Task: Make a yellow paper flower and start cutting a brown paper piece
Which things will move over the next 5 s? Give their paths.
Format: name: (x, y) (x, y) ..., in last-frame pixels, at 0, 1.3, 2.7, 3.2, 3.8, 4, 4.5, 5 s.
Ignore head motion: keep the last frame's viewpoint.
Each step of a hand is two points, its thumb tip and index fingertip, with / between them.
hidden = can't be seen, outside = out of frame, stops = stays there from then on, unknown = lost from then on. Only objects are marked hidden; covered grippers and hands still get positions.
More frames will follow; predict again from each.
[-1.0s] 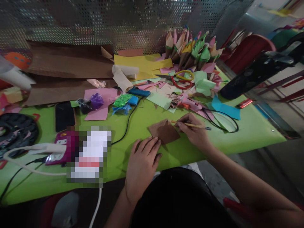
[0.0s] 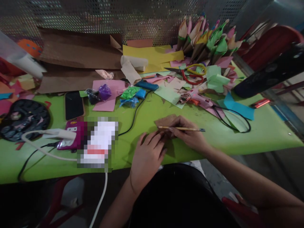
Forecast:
yellow pencil: (181, 129) (185, 130) (184, 134) (205, 126) (224, 117) (222, 119) (220, 118) (223, 119)
left hand: (165, 148)/(170, 135) (163, 148)/(168, 136) (162, 148)/(166, 139) (162, 147)/(166, 137) (159, 144)/(165, 135) stops
right hand: (167, 128)/(170, 129) (170, 129)/(173, 131) (170, 134)/(173, 135) (189, 122)/(192, 124) (216, 109)/(212, 110) (217, 109)/(213, 110) (216, 109)/(211, 111) (217, 111)/(211, 113)

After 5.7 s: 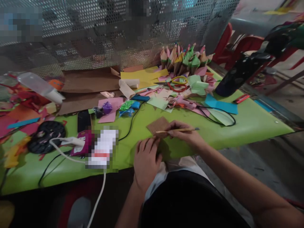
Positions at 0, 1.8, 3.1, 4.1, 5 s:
yellow pencil: (177, 130) hidden (170, 131) (183, 127) (178, 131)
left hand: (159, 151)/(160, 139) (158, 151)/(161, 140) (162, 158)/(159, 142) stops

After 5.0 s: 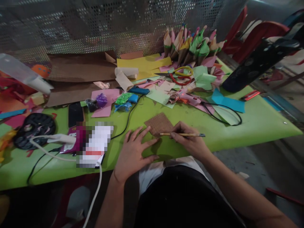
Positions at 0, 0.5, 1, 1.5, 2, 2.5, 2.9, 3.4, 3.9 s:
yellow pencil: (182, 134) (213, 126) (243, 138) (225, 149) (150, 130) stops
small brown paper square: (159, 125) (159, 125) (157, 124) (152, 115) (130, 96) (152, 105) (165, 113) (150, 111) (153, 107)
left hand: (158, 157)/(157, 140) (158, 157)/(157, 139) (152, 125)/(147, 116) (147, 116)/(145, 118) (126, 101)/(128, 103) (143, 106)/(143, 106) (144, 105)/(150, 108) (151, 112)/(146, 105) (153, 111)/(152, 106)
right hand: (171, 134)/(174, 136) (188, 124)/(190, 127) (191, 122)/(191, 121) (182, 129)/(179, 126) (157, 112)/(148, 108) (160, 107)/(160, 103) (168, 107)/(165, 108) (161, 110)/(153, 109) (153, 112)/(152, 114)

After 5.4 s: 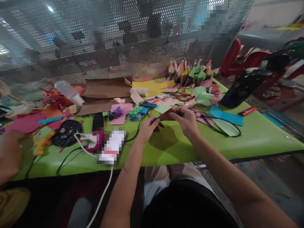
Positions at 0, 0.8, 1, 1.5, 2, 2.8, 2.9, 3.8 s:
small brown paper square: (167, 116) (167, 114) (167, 115) (166, 118) (161, 113) (162, 113) (165, 116) (170, 113)
left hand: (162, 119)/(162, 122) (161, 119)/(160, 122) (160, 118)/(159, 122) (163, 121)/(163, 124) (157, 117)/(155, 124) (157, 118)/(155, 125) (159, 120)/(158, 126) (157, 116)/(155, 121)
right hand: (169, 113)/(172, 115) (171, 112)/(173, 112) (169, 113)/(172, 113) (166, 116)/(169, 116) (163, 118)/(164, 116) (174, 108)/(177, 110) (168, 114)/(170, 111) (170, 111)/(173, 112)

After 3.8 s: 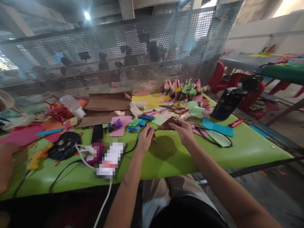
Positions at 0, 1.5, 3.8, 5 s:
small brown paper square: (167, 125) (136, 120) (151, 117) (154, 120)
red and yellow scissors: (176, 108) (176, 108) (178, 128) (180, 129)
left hand: (155, 128)/(154, 133) (135, 118)/(135, 126) (147, 118)/(149, 122) (151, 120)/(152, 124)
right hand: (167, 123)/(170, 125) (173, 117)/(177, 121) (170, 132)/(166, 128) (171, 135)/(170, 129)

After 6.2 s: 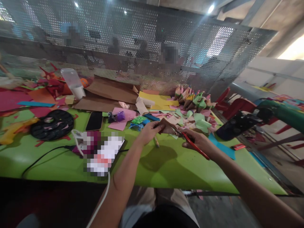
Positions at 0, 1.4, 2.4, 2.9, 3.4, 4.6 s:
small brown paper square: (167, 127) (163, 122) (161, 124) (162, 124) hidden (157, 123)
red and yellow scissors: (189, 141) (186, 116) (178, 120) (175, 121) (180, 128) (177, 136)
left hand: (167, 125)/(165, 128) (164, 121)/(162, 125) (165, 125)/(162, 121) (161, 120)/(159, 119) unknown
right hand: (178, 143)/(178, 135) (176, 117)/(178, 113) (168, 122)/(174, 115) (165, 124)/(172, 115) (170, 130)/(171, 124) (166, 136)/(171, 137)

